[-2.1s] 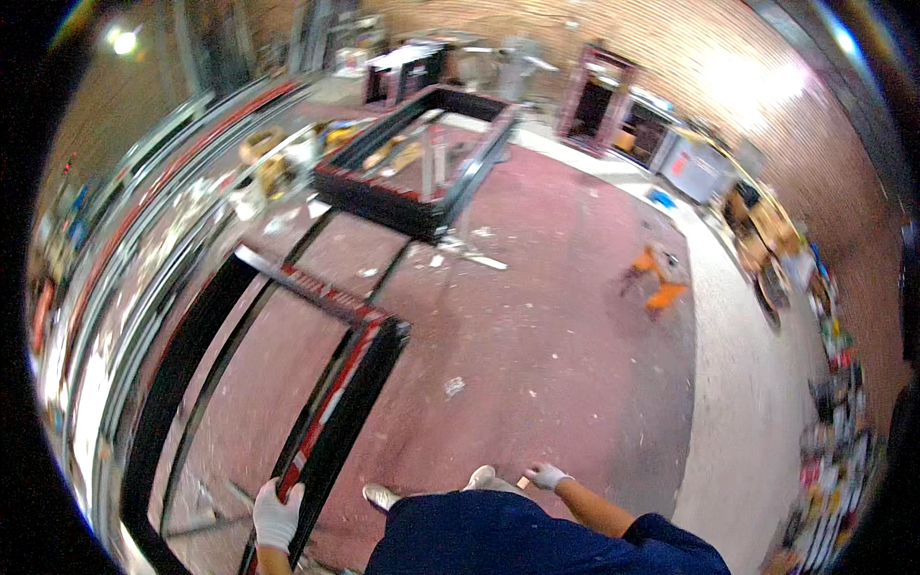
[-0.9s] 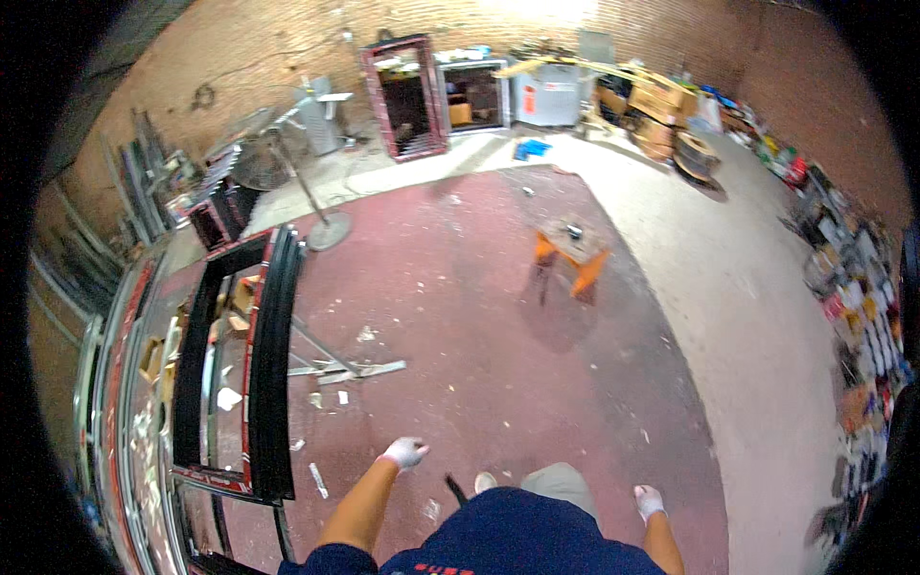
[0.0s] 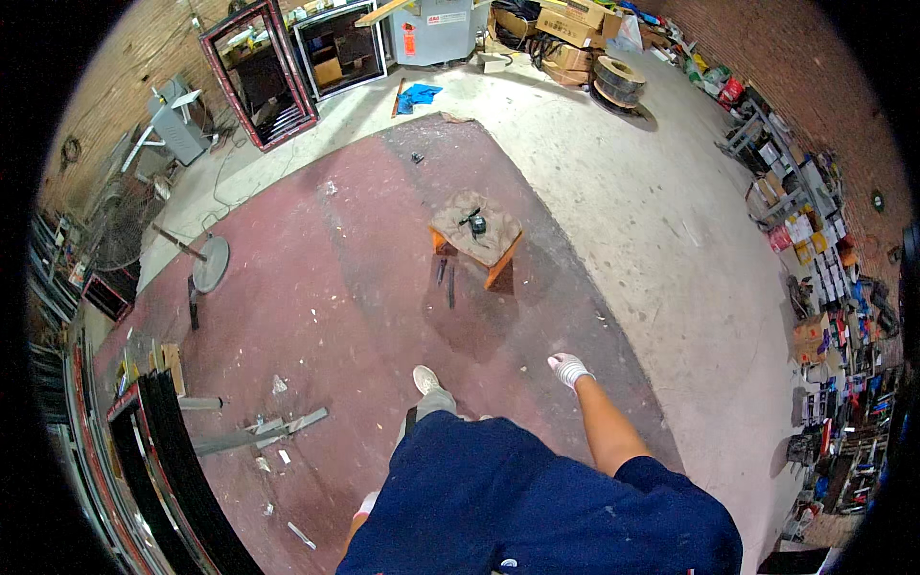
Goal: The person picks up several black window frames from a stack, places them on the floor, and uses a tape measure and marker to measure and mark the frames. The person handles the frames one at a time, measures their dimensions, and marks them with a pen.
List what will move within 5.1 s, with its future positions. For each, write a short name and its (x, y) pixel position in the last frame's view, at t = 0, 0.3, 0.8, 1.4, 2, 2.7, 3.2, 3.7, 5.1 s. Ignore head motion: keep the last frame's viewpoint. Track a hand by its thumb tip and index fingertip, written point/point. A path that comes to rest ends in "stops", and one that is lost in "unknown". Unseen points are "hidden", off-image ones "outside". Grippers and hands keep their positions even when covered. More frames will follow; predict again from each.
black tape measure with green blade: (477, 226) (477, 226) (477, 226) (477, 226) (477, 219) (370, 292) (347, 427) (260, 488) hidden
black marker pen: (469, 217) (469, 217) (469, 217) hidden hidden hidden (308, 374) (198, 440) (179, 486)
left hand: (390, 500)/(386, 501) (338, 388)/(337, 395) (374, 439)/(371, 441) (426, 326)/(427, 334) (420, 296)/(420, 306) (361, 299)/(364, 298) (321, 409)/(332, 404) (242, 485)/(254, 487) (199, 504)/(208, 508)
right hand: (549, 362)/(552, 360) (516, 341)/(520, 342) (482, 249)/(486, 244) (467, 222)/(465, 220) (477, 227)/(489, 223) (378, 303)/(367, 286) (290, 366)/(313, 381) (202, 443)/(214, 446) (198, 489)/(192, 487)

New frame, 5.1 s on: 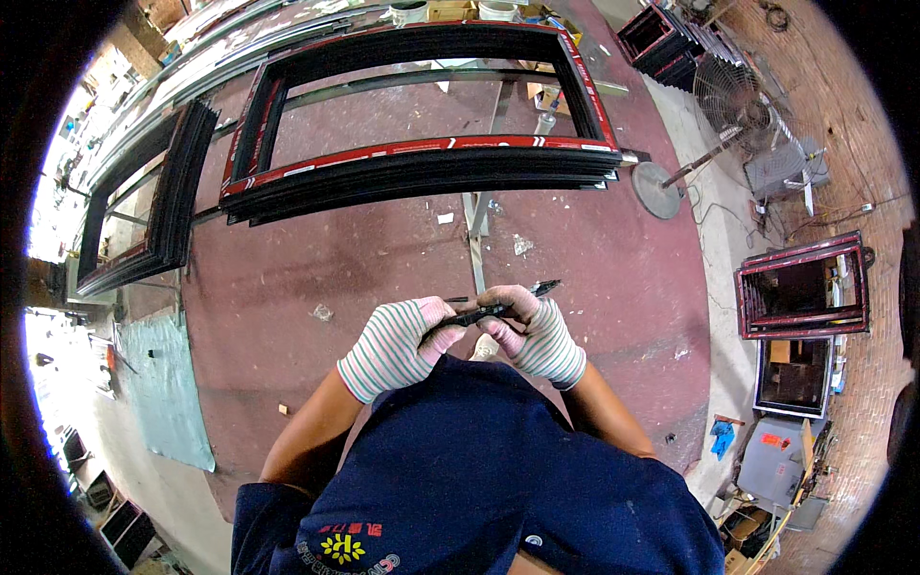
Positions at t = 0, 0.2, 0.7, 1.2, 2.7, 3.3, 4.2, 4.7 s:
black tape measure with green blade: hidden hidden hidden (341, 275) (353, 155) (246, 201) (208, 223) (208, 222)
black marker pen: (496, 306) (453, 310) (367, 305) (412, 273) (632, 156) (635, 168) (388, 156) (386, 158)
left hand: (460, 332)/(448, 328) (414, 334)/(401, 326) (338, 325)/(334, 316) (352, 322)/(361, 258) (388, 147)/(364, 160) (277, 165)/(262, 181) (222, 192)/(212, 207) (222, 195)/(212, 208)
right hand: (481, 326)/(483, 298) (438, 328)/(439, 301) (357, 321)/(350, 296) (377, 279)/(392, 264) (623, 156)/(627, 149) (633, 157)/(636, 150) (381, 158)/(381, 143) (382, 159)/(379, 141)

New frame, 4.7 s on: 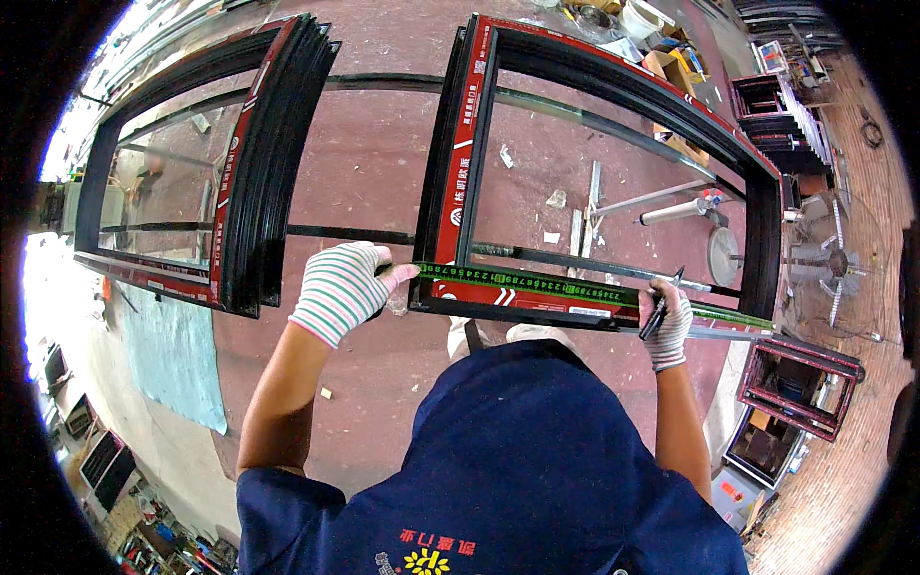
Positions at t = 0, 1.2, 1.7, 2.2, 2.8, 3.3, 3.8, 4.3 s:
black tape measure with green blade: (369, 299) (364, 309) (395, 313) (509, 320) (471, 325) (490, 338) stops
black marker pen: (658, 310) (643, 313) (636, 300) (632, 294) (688, 324) (724, 346) (712, 343) (706, 341)
left hand: (410, 270)/(376, 275) (405, 281)/(375, 276) (367, 302)/(373, 282) (497, 299)/(496, 285) (511, 284)/(479, 282) (529, 281)/(487, 285) stops
right hand: (646, 298)/(656, 282) (629, 295)/(643, 284) (622, 297)/(635, 291) (625, 299)/(633, 290) (722, 312)/(725, 296) (708, 335)/(710, 322) (695, 331)/(696, 321) (688, 328)/(693, 319)

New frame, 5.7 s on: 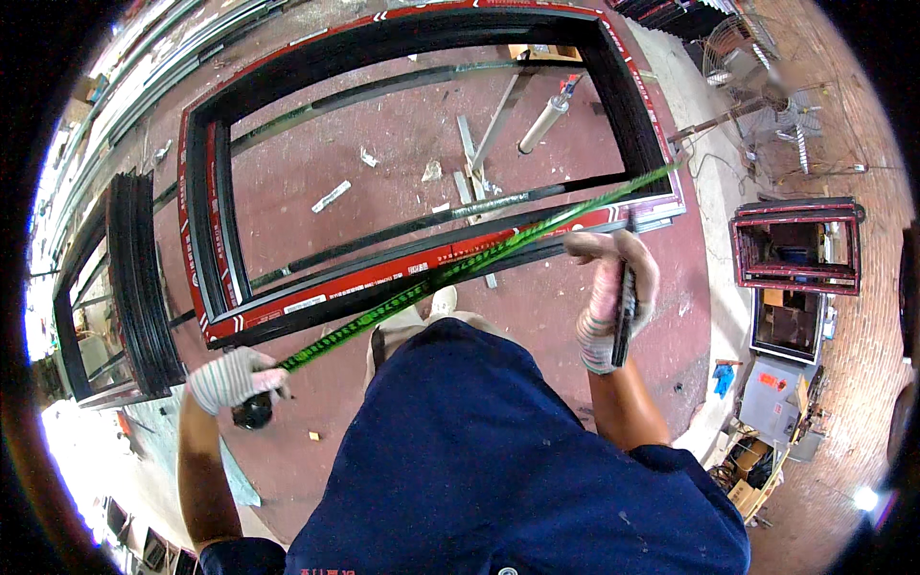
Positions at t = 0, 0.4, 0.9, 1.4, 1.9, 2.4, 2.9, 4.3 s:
black tape measure with green blade: (253, 410) (384, 331) (560, 301) (645, 249) (651, 232) (628, 216) (625, 213) (697, 300)
black marker pen: (625, 299) (494, 302) (600, 276) (673, 238) (658, 234) (642, 229) (641, 226) (707, 309)
bunch of black window frames with red tape: (424, 158) (424, 158) (424, 158) (424, 158) (424, 158) (424, 158) (424, 158) (426, 131)
left hand: (285, 373)/(282, 391) (368, 276)/(396, 296) (190, 297)/(227, 290) (274, 290)/(313, 295) (293, 275)/(335, 295) (274, 269)/(306, 305) (274, 270)/(305, 305) (401, 263)/(362, 223)
right hand: (608, 271)/(620, 232) (444, 318)/(472, 240) (566, 291)/(580, 250) (654, 239)/(658, 222) (654, 223)/(655, 208) (626, 219)/(634, 199) (624, 214)/(631, 196) (687, 288)/(695, 283)

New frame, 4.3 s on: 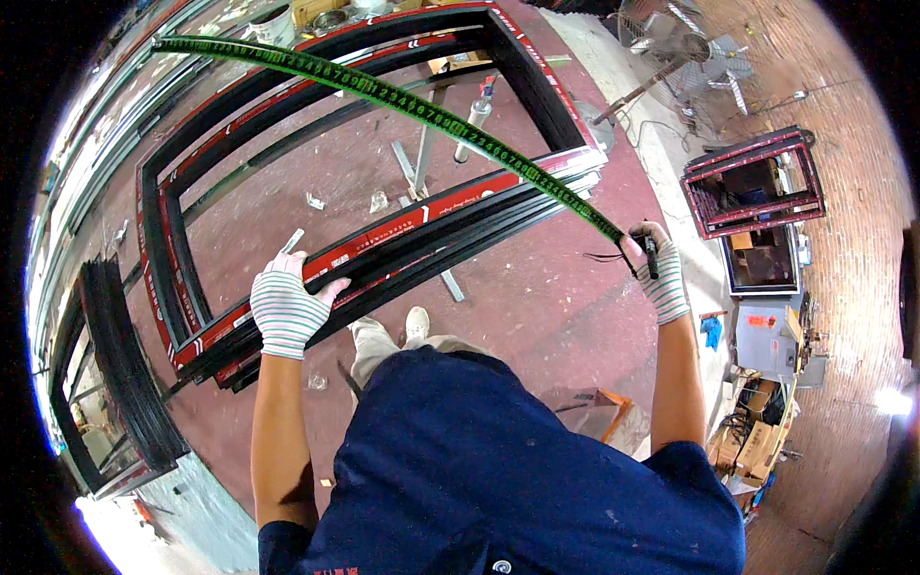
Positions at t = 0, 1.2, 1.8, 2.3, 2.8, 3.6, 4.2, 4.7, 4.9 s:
black tape measure with green blade: (638, 250) (538, 308) (419, 361) (325, 408) (278, 410) (265, 386) (282, 333) stops
black marker pen: (651, 256) (555, 310) (502, 312) (528, 244) (533, 219) (529, 210) (530, 229) (438, 227) (432, 227)
left hand: (341, 284)/(299, 256) (406, 322)/(380, 277) (406, 291)/(425, 300) (345, 363)/(349, 382) (302, 360)/(297, 387) (292, 337)/(279, 359) (296, 316)/(280, 338) stops
right hand: (624, 242)/(632, 235) (523, 300)/(532, 293) (468, 291)/(450, 288) (511, 225)/(487, 222) (517, 207)/(506, 226) (513, 207)/(507, 213) (516, 211)/(492, 224) (411, 241)/(409, 238) (405, 243)/(404, 242)

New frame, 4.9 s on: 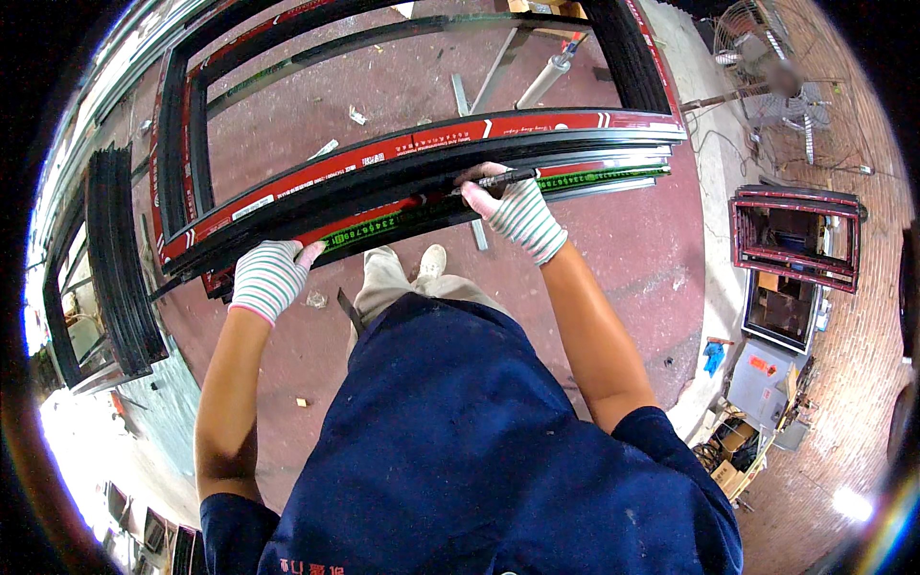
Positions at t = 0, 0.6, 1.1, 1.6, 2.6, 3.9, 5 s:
black tape measure with green blade: (299, 260) (297, 259) (298, 260) (298, 261) (477, 286) (623, 191) (616, 238)
black marker pen: (499, 180) (492, 177) (495, 177) (594, 228) (508, 278) (632, 195) (623, 249)
left hand: (318, 244)/(293, 261) (320, 245)/(294, 262) (319, 246)/(294, 259) (319, 245)/(295, 260) (219, 269)/(253, 256) (239, 259)/(266, 276) (222, 295)/(239, 298)
right hand: (463, 189)/(461, 187) (461, 188)/(457, 186) (460, 186)/(457, 182) (578, 205)/(576, 184) (474, 292)/(482, 246) (616, 193)/(626, 179) (604, 231)/(611, 216)

